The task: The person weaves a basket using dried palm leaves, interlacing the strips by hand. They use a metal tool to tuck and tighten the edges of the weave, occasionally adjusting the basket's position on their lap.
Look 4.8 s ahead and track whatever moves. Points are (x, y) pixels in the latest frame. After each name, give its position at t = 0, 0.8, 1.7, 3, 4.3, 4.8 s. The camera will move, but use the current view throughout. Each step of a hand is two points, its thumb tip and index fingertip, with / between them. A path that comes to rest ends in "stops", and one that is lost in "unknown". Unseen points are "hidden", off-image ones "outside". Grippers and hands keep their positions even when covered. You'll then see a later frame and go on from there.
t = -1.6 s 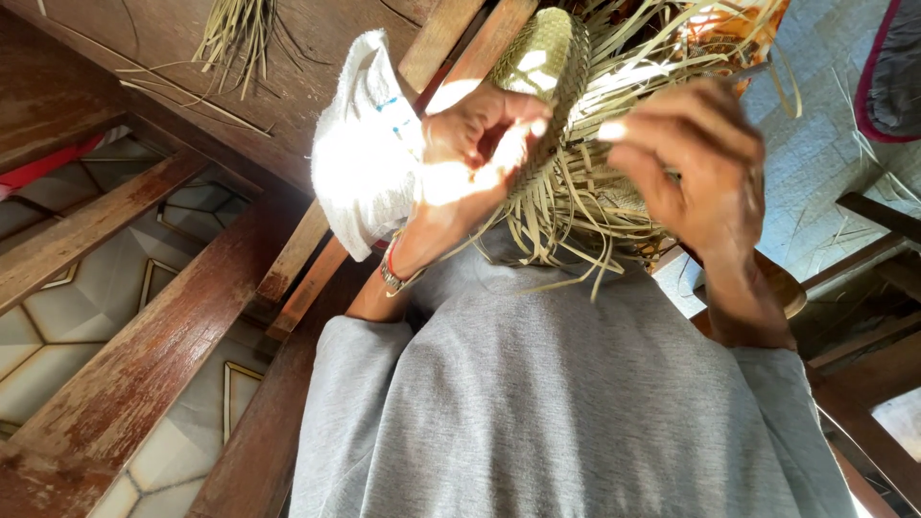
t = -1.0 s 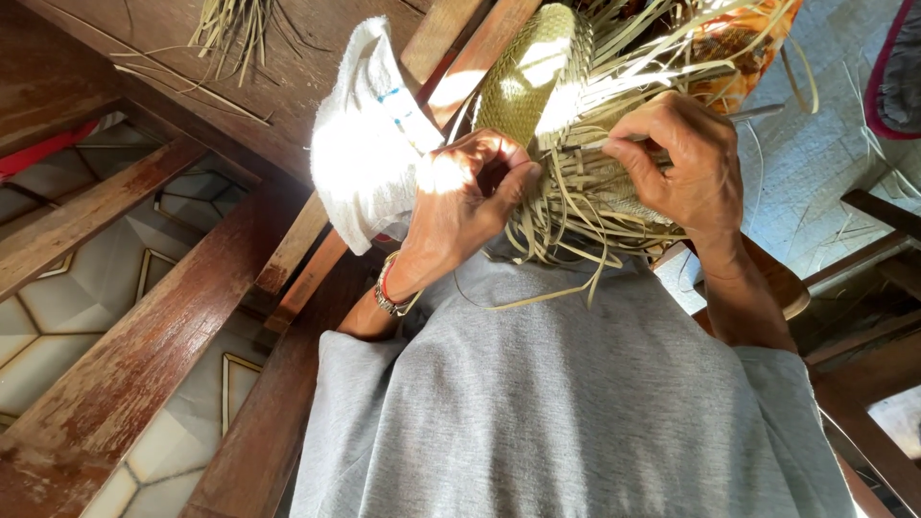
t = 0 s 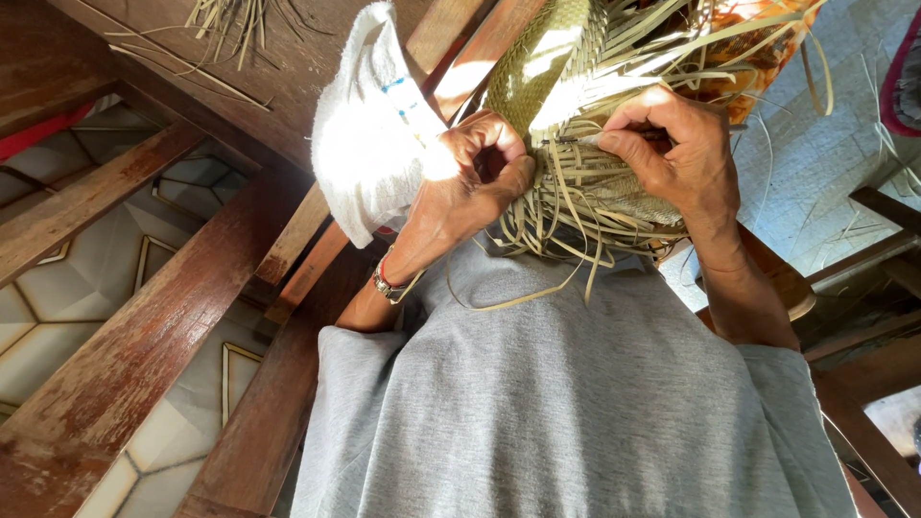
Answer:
woven palm-leaf basket: (583, 115) (585, 118) (597, 118) (614, 115) (623, 123) (629, 124)
slim metal weaving tool: (734, 128) (750, 132) (804, 184) (841, 213) (829, 226) (823, 225)
left hand: (530, 160)/(511, 179) (553, 134)/(539, 140) (567, 117)/(526, 148) (554, 184)/(557, 173) (577, 143)/(591, 132) (589, 145)/(588, 112)
right hand: (597, 134)/(611, 129) (604, 132)/(617, 133) (700, 122)/(638, 128) (794, 105)/(782, 71) (813, 123)/(804, 86) (801, 128)/(789, 88)

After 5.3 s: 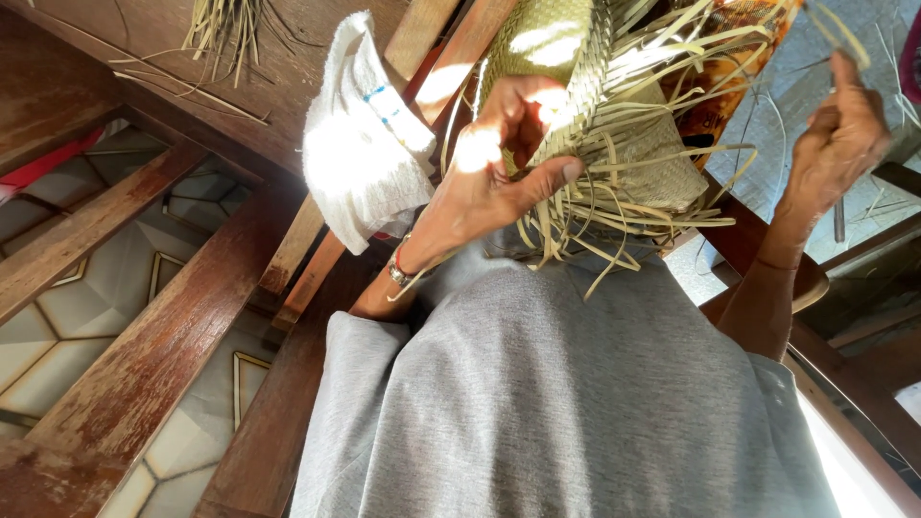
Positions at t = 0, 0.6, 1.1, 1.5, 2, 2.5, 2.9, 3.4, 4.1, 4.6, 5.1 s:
woven palm-leaf basket: (593, 115) (591, 116) (593, 116) (590, 112) (588, 126) (584, 126) (584, 127) (581, 130) (576, 130) (579, 121) (562, 131)
slim metal weaving tool: (839, 216) (853, 220) (849, 225) (790, 195) (691, 145) (688, 142) (640, 149) (645, 156) hidden hidden (766, 146)
left hand: (580, 163)/(561, 103) (565, 139)/(519, 164) (572, 133)/(536, 158) (553, 139)/(524, 160) (558, 151)/(508, 172) (555, 145)/(511, 171) (561, 154)/(515, 163) (569, 152)/(542, 172) (564, 148)/(524, 172) (556, 139)/(560, 140) (535, 157)/(509, 162)
right hand: (849, 97)/(839, 60) (880, 117)/(893, 54) (889, 101)/(896, 61) (893, 174)/(899, 174) (631, 120)/(636, 111) (620, 119)/(606, 120) (610, 131)/(610, 136) (620, 131)/(623, 153) (639, 114)/(628, 135) (636, 173)/(649, 150) (625, 133)/(597, 137)

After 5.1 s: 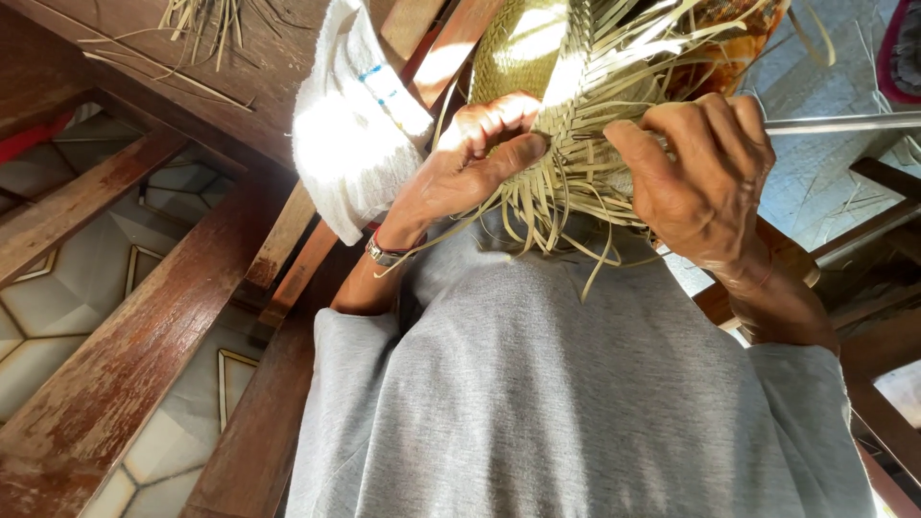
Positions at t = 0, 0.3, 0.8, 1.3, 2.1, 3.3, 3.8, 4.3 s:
slim metal weaving tool: (784, 127) (780, 131) (773, 126) (749, 97) (730, 94) (706, 98) (703, 100) (699, 106)
left hand: (550, 139)/(523, 145) (553, 133)/(513, 155) (559, 137)/(517, 161) (564, 143)/(538, 155) (552, 157)/(562, 145) (511, 123)/(527, 69) (517, 104)/(527, 74) (466, 95)/(488, 91)
right hand: (642, 115)/(612, 120) (672, 129)/(603, 133) (649, 120)/(598, 132) (611, 124)/(609, 128) (600, 121)/(597, 123) (591, 122)/(591, 127) (585, 122)/(586, 127) (578, 130)/(580, 128)

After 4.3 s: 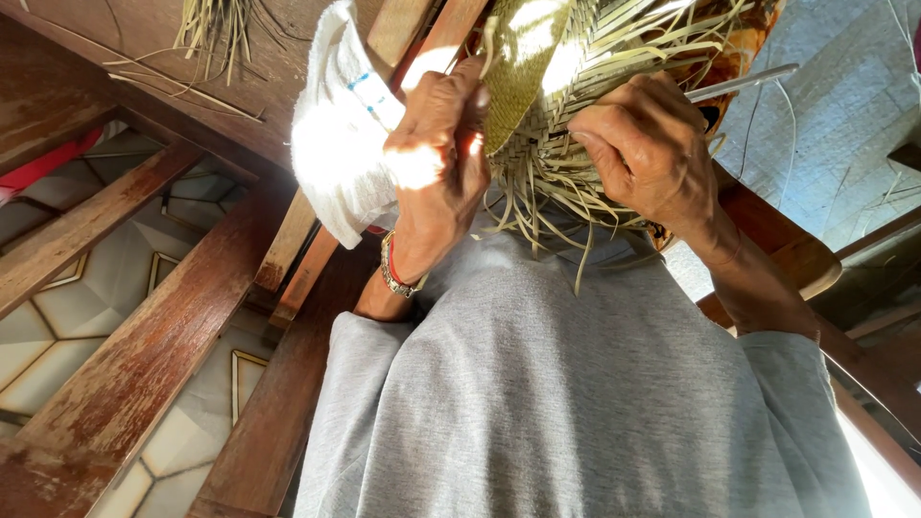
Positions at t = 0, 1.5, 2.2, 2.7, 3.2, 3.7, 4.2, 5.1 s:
woven palm-leaf basket: (578, 95) (560, 103) (557, 101) (567, 99) (577, 101) (583, 105) (590, 110) (602, 109)
slim metal weaving tool: (699, 94) (684, 94) (686, 93) (701, 97) (731, 139) (749, 161) (818, 194) (849, 84)
left hand: (460, 93)/(482, 89) (498, 147)/(503, 165) (506, 158)/(505, 174) (529, 146)/(520, 163) (532, 116)/(525, 97) (557, 124)/(545, 134) (553, 118)/(546, 140) (570, 129)/(555, 138)
right hand: (576, 124)/(579, 121) (569, 115)/(565, 112) (577, 116)/(573, 112) (585, 116)/(583, 113) (590, 114)/(578, 100) (657, 122)/(601, 127) (741, 128)/(683, 110) (818, 116)/(821, 100)

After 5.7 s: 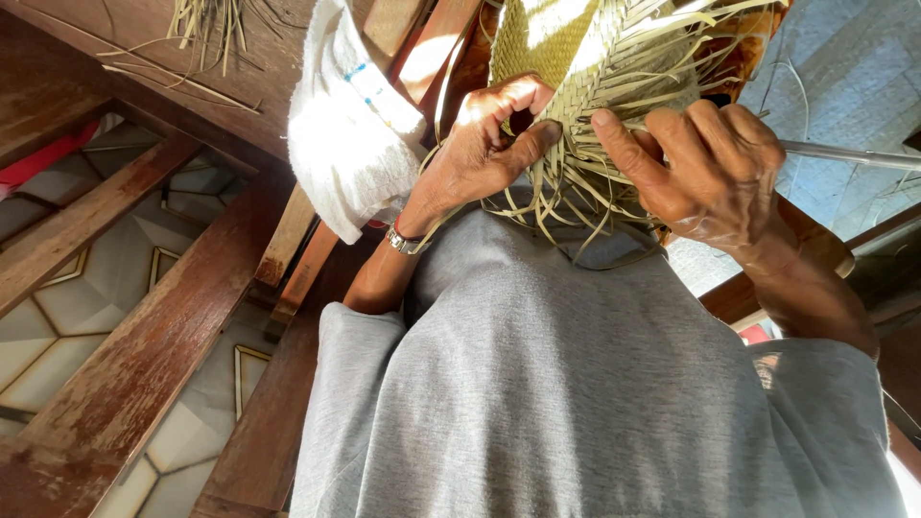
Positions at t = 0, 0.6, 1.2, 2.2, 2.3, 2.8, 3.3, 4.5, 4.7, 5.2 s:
woven palm-leaf basket: (596, 89) (590, 88) (586, 89) (582, 80) (581, 79) (585, 72) (582, 71) stops
slim metal weaving tool: (794, 148) (777, 113) (758, 80) (733, 94) (734, 90) (744, 81) (748, 70) (746, 71) (743, 76) (738, 75)
left hand: (559, 120)/(536, 135) (556, 119)/(538, 132) (561, 122)/(568, 102) (536, 88)/(526, 73) (531, 88)/(530, 75) (540, 113)/(523, 87) (523, 89)/(531, 76) (545, 91)/(544, 81) (542, 92)/(541, 81) (525, 106)/(529, 88)
right hand: (640, 115)/(597, 116) (617, 105)/(574, 109) (624, 98)/(580, 108) (593, 91)/(571, 104) (603, 89)/(572, 102) (599, 85)/(582, 97) (623, 68)/(593, 80) (614, 68)/(579, 75) (628, 73)/(542, 88) (632, 77)/(544, 90)

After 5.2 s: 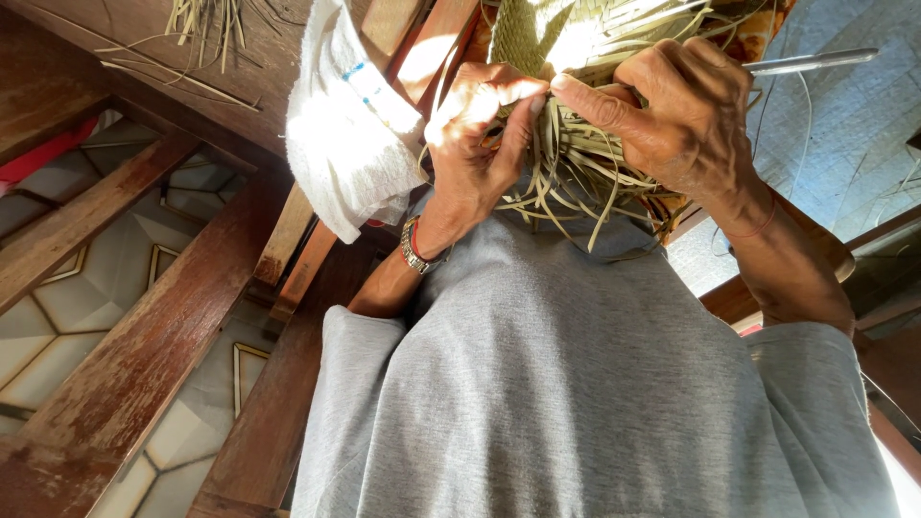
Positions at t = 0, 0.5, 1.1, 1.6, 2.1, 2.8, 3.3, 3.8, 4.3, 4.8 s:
slim metal weaving tool: (754, 69) (757, 67) (755, 68) (748, 72) (768, 72) (760, 75) (764, 69) (769, 83) (772, 91) (780, 112)
left hand: (534, 100)/(538, 82) (530, 130)/(540, 97) (536, 96)/(543, 80) (543, 94)/(542, 85) (546, 92)/(546, 87) (558, 86)/(542, 96) (551, 79)/(534, 78) (553, 80)/(520, 109) (565, 78)/(523, 105) (570, 87)/(546, 104)
right hand: (644, 70)/(553, 83) (648, 72)/(556, 84) (644, 76)/(553, 89) (607, 84)/(602, 84) (603, 84)/(605, 92) (605, 77)/(605, 92) (609, 74)/(604, 85) (624, 78)/(580, 93) (637, 83)/(574, 95) (636, 85)/(579, 92)

